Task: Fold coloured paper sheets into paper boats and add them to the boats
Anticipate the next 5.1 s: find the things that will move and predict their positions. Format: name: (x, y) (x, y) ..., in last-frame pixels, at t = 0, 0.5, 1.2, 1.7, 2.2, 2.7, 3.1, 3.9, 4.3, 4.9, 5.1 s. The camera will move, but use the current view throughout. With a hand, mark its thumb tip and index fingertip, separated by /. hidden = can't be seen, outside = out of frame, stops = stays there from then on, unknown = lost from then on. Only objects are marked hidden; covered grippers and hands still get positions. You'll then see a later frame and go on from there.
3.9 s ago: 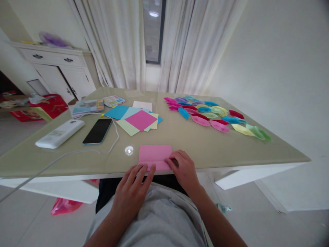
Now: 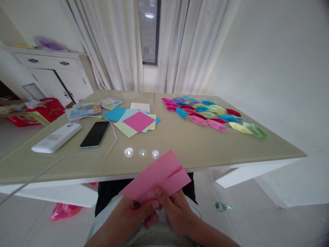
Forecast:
light pink paper sheet: (156, 178) (154, 178) (154, 173) (152, 192) (158, 162) (157, 163) (158, 160) (157, 162) stops
left hand: (159, 200)/(158, 208) (157, 200)/(158, 204) (157, 193)/(160, 200) (131, 167)/(151, 166) (149, 181)/(153, 160) (151, 175)/(152, 169) (150, 163)/(152, 159) (147, 172)/(151, 168) (145, 175)/(152, 169) stops
right hand: (156, 190)/(155, 203) (176, 167)/(178, 192) (163, 175)/(164, 189) (158, 183)/(156, 177) (159, 152)/(153, 146) (162, 187)/(159, 164) (167, 161)/(165, 162) (161, 173)/(165, 166) (161, 171)/(158, 167) (162, 176)/(154, 170) (162, 176)/(154, 170)

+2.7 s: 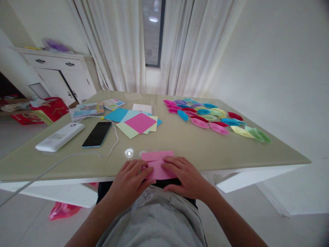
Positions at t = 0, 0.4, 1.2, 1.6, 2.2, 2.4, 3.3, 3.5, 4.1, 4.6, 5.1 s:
light pink paper sheet: (157, 165) (158, 162) (157, 165) (157, 165) (156, 165) (155, 165) (159, 171) (162, 185) (156, 188) (156, 188) (156, 191)
left hand: (151, 177)/(153, 171) (150, 165)/(152, 161) (147, 174)/(151, 170) (145, 177)/(152, 171) (144, 179)/(150, 173) (145, 178)/(150, 173) (141, 188)/(149, 181) (138, 206)/(151, 196) (139, 180)/(141, 179) (143, 188)/(141, 175) (149, 196)/(149, 181)
right hand: (162, 190)/(160, 166) (168, 164)/(165, 165) (162, 176)/(166, 169) (162, 173)/(159, 169) (162, 179)/(154, 173) (163, 179)/(155, 172) (183, 184)/(181, 185) (184, 178)/(173, 187) (176, 180)/(171, 195) (174, 178)/(173, 193) (174, 174)/(177, 191)

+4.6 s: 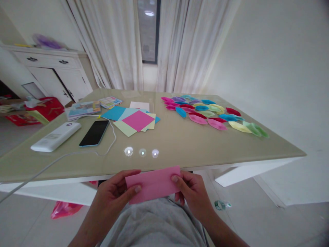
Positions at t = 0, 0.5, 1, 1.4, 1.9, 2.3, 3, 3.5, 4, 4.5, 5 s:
light pink paper sheet: (154, 185) (154, 187) (158, 185) (156, 186) (159, 192) (159, 193) (160, 190) (159, 186) (157, 190) (157, 190) (166, 180)
left hand: (141, 184)/(139, 172) (148, 192)/(148, 178) (155, 195)/(155, 188) (157, 191)/(157, 194) (164, 201)/(167, 199) (170, 206)/(166, 200) (164, 194)/(169, 200) (166, 198)/(169, 184) (161, 196)/(167, 214) (157, 190)/(171, 197) (157, 192)/(168, 200)
right hand: (173, 174)/(172, 189) (172, 170)/(175, 187) (160, 176)/(163, 186) (157, 173)/(163, 186) (160, 171)/(163, 188) (160, 171)/(162, 186) (160, 163)/(168, 180) (159, 169)/(152, 160) (156, 175)/(165, 179) (156, 176)/(154, 179) (179, 152)/(175, 157)

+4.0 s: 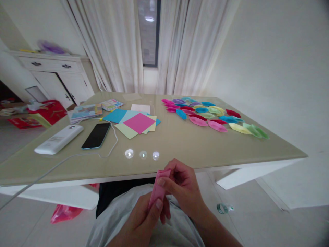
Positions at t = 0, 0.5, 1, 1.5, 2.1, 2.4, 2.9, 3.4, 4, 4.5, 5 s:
light pink paper sheet: (158, 191) (158, 192) (167, 181) (157, 170) (158, 174) (160, 173) (156, 163) (156, 159) (155, 155) (154, 156) (153, 153)
left hand: (163, 197)/(169, 216) (158, 191)/(173, 199) (159, 194)/(170, 202) (133, 170)/(149, 165) (143, 171)/(137, 168) (143, 177)/(143, 175) (139, 174)/(139, 155) (142, 155)/(144, 154) (140, 168)/(152, 165) (141, 180)/(151, 169) (150, 174)/(154, 165)
right hand: (158, 177)/(167, 181) (158, 178)/(156, 181) (180, 154)/(176, 159) (175, 163)/(175, 164) (173, 161)/(178, 158) (175, 160)/(180, 159) (169, 172)/(169, 171) (171, 163)/(164, 161) (160, 172)/(155, 172) (159, 168)/(159, 169) (159, 163)/(159, 163)

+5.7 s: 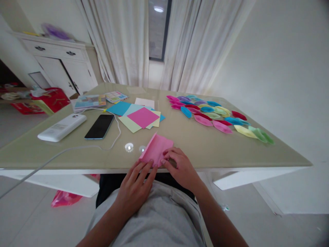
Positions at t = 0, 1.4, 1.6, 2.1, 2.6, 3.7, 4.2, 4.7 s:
light pink paper sheet: (156, 150) (155, 149) (155, 150) (156, 149) (156, 149) (156, 157) (151, 165) (151, 166)
left hand: (150, 176)/(158, 166) (149, 177)/(157, 168) (149, 177)/(156, 168) (151, 176)/(159, 167) (154, 176)/(161, 168) (137, 191)/(145, 189) unknown
right hand: (163, 161)/(163, 163) (164, 160)/(164, 161) (164, 160)/(165, 162) (164, 160)/(165, 162) (163, 160)/(162, 160) (167, 175)/(162, 173) (170, 201)/(159, 193) (164, 199)/(159, 197)

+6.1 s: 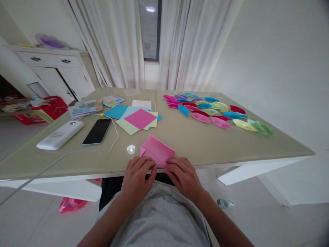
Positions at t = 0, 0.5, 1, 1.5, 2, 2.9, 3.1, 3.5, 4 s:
left hand: (156, 165)/(157, 167) (157, 164)/(156, 167) (156, 163)/(153, 166) (156, 162)/(153, 165) (154, 159)/(153, 161) (154, 156)/(153, 157) (154, 156)/(153, 157) (151, 155)/(152, 157) (147, 153)/(152, 155)
right hand: (166, 170)/(165, 168) (167, 168)/(163, 168) (168, 170)/(163, 168) (168, 172)/(162, 169) (164, 176)/(160, 167) (159, 176)/(157, 167) stops

